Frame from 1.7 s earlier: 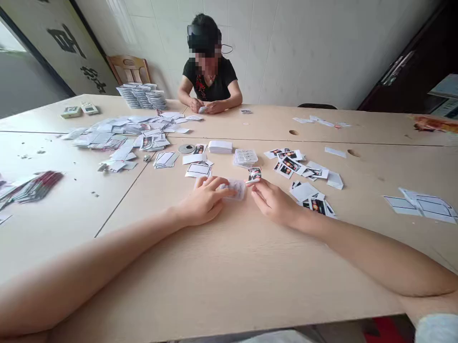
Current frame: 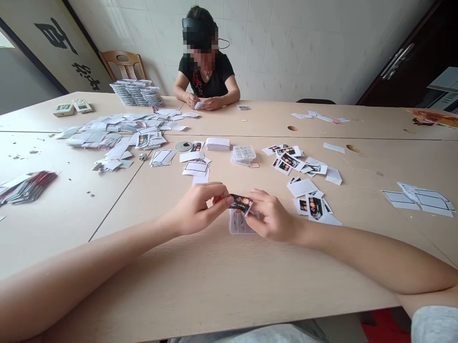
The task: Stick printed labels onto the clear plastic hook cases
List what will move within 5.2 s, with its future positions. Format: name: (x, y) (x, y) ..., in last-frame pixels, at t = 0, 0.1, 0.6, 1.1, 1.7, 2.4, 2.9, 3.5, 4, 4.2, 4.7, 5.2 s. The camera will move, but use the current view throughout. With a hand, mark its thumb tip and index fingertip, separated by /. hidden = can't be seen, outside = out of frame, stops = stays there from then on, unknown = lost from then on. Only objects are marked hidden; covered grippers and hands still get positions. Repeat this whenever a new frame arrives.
clear plastic hook case: (242, 222) (242, 222) (242, 222) (242, 222) (242, 222) (246, 213) (250, 215) stops
black printed label: (240, 203) (232, 199) (233, 197) (237, 193) (250, 196) (255, 208) (252, 204) stops
left hand: (230, 199)/(221, 210) (226, 196)/(218, 207) (234, 202)/(216, 207) (234, 199)/(221, 208) (241, 208)/(226, 211) (244, 228)/(242, 198) (250, 210)/(236, 212) (244, 199)/(237, 208) (244, 200)/(235, 210) stops
right hand: (245, 214)/(239, 218) (247, 209)/(239, 211) (240, 204)/(251, 208) (246, 197)/(256, 198) (259, 198)/(269, 207) (256, 206)/(261, 218) (254, 208)/(264, 221) (260, 203)/(269, 218) (260, 201)/(266, 214) (260, 201)/(266, 216) (261, 202)/(270, 217) (262, 202)/(274, 218)

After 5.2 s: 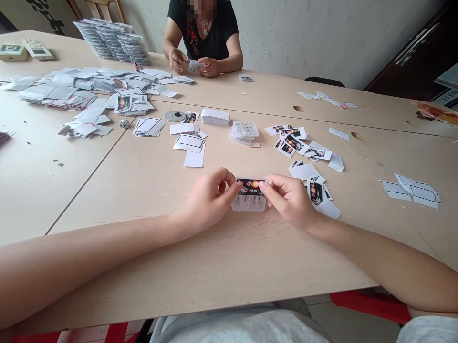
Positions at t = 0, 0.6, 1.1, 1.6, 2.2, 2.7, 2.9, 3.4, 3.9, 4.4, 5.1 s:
clear plastic hook case: (249, 196) (249, 196) (248, 196) (251, 195) (248, 212) (252, 205) (253, 213) (248, 208) (250, 180) (240, 102) (237, 97)
black printed label: (250, 187) (249, 187) (248, 187) (252, 182) (246, 199) (251, 192) (253, 201) (251, 192) (249, 167) (245, 102) (242, 97)
clear plastic hook case: (245, 129) (245, 129) (245, 129) (245, 129) (245, 129) (245, 129) (245, 129) (245, 129) (245, 129) (245, 129) (239, 137)
left hand: (243, 184)/(230, 193) (242, 184)/(230, 193) (242, 185)/(230, 193) (243, 178)/(230, 189) (248, 177)/(243, 201) (247, 189)/(239, 200) (253, 197)/(243, 206) (250, 197)/(246, 197) (239, 172)/(248, 166) (231, 180)/(233, 169) (226, 176)/(226, 163)
right hand: (261, 184)/(272, 202) (261, 185)/(271, 202) (261, 185)/(271, 203) (265, 180)/(294, 197) (259, 196)/(290, 209) (263, 185)/(282, 196) (260, 181)/(255, 201) (248, 199)/(247, 199) (265, 163)/(250, 171) (243, 108)/(248, 113) (232, 153)/(238, 125)

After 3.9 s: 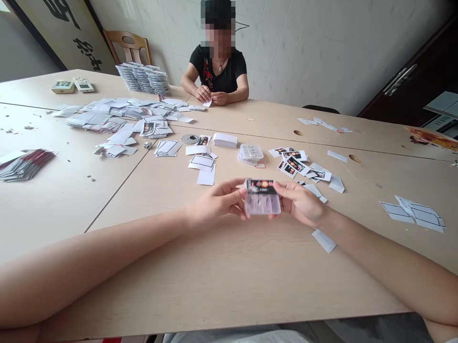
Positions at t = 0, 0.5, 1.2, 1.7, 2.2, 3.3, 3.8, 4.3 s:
clear plastic hook case: (262, 198) (250, 128) stops
black printed label: (261, 187) (254, 129) stops
clear plastic hook case: (251, 152) (251, 152) (249, 158) (244, 198) (244, 199) (253, 218) stops
black printed label: hidden hidden hidden hidden (285, 163) (241, 183) (242, 185) (244, 180)
white label backing paper: hidden hidden hidden hidden (285, 165) (248, 184) (248, 186) (249, 180)
left hand: (250, 190)/(257, 185) (242, 196)/(244, 186) (239, 193)/(239, 181) (242, 207)/(245, 190) (245, 213)/(247, 193) (237, 190)/(235, 183) (233, 191)/(243, 182) (246, 194)/(245, 188)
right hand: (273, 182)/(259, 189) (251, 132)/(256, 137) (242, 172)/(247, 148) (275, 165)/(276, 157) (290, 173)/(289, 175) (256, 184)/(253, 173) (252, 188)/(250, 183) (250, 196)/(252, 188)

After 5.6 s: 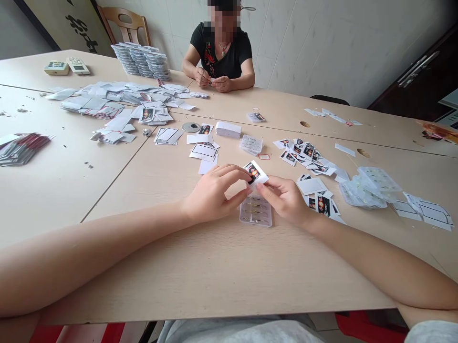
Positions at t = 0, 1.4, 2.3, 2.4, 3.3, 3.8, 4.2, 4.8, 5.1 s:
black printed label: (253, 173) (253, 174) (251, 170) (251, 170) (247, 172) (245, 170) (244, 170) stops
left hand: (250, 191)/(254, 183) (246, 195)/(247, 197) (245, 183)/(248, 185) (245, 181)/(247, 184) (239, 172)/(239, 178) (239, 166)/(236, 175) (238, 166)/(235, 175) (235, 170)/(232, 172) (233, 169)/(230, 171)
right hand: (259, 188)/(256, 195) (254, 198)/(258, 209) (259, 188)/(258, 205) (259, 187)/(253, 201) (261, 182)/(254, 197) (262, 181)/(255, 196) (263, 179)/(255, 194) (265, 178)/(259, 195) (265, 177)/(261, 194)

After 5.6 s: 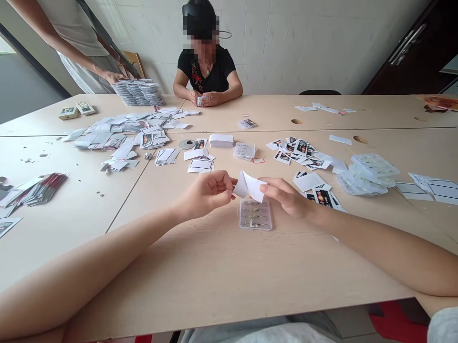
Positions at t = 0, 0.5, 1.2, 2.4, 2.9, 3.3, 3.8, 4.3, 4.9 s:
black printed label: (240, 186) (248, 195) (252, 189) (240, 191) (243, 190) (245, 191) (245, 187) stops
white label backing paper: (254, 188) (253, 200) (253, 202) (251, 199) stops
left hand: (236, 196)/(231, 196) (232, 210)/(237, 215) (234, 213)/(241, 216) (242, 196)/(244, 197) (241, 196)/(241, 199) (242, 193)/(241, 196) (239, 195)/(241, 197) (244, 206)/(245, 207) (247, 210)/(248, 211)
right hand: (259, 189)/(250, 199) (257, 194)/(244, 176) (255, 186)/(247, 188) (250, 198)/(249, 193) (252, 190)/(252, 193) (255, 185)/(256, 189) (257, 187)/(253, 192) (253, 194)/(255, 199) (254, 196)/(254, 200)

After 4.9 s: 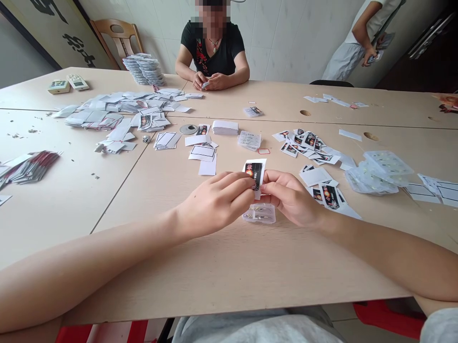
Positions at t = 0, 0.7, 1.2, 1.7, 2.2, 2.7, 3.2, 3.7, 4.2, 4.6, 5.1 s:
black printed label: (253, 175) (254, 176) (255, 180) (255, 184) (256, 186) (256, 187) (254, 188) (252, 187) (253, 185) stops
white label backing paper: (256, 188) (257, 192) (258, 196) (258, 201) (259, 203) (259, 205) (263, 206) (268, 207) (275, 206) (278, 205) (277, 203)
left hand: (251, 201)/(252, 202) (251, 199)/(252, 204) (249, 198)/(248, 203) (248, 200)/(247, 202) (248, 199)/(246, 203) (248, 197)/(245, 201) (251, 192)/(243, 194) (250, 183)/(240, 186) (247, 177)/(241, 183) (246, 176)/(238, 181) (243, 173)/(237, 178)
right hand: (259, 187)/(259, 191) (258, 189)/(259, 193) (260, 194)/(261, 198) (263, 199)/(268, 201) (264, 201)/(270, 202) (267, 202)/(274, 204) (272, 203)/(274, 206) (276, 203)/(282, 206) (285, 202)/(289, 204) (287, 200)/(293, 201) (289, 199)/(292, 199)

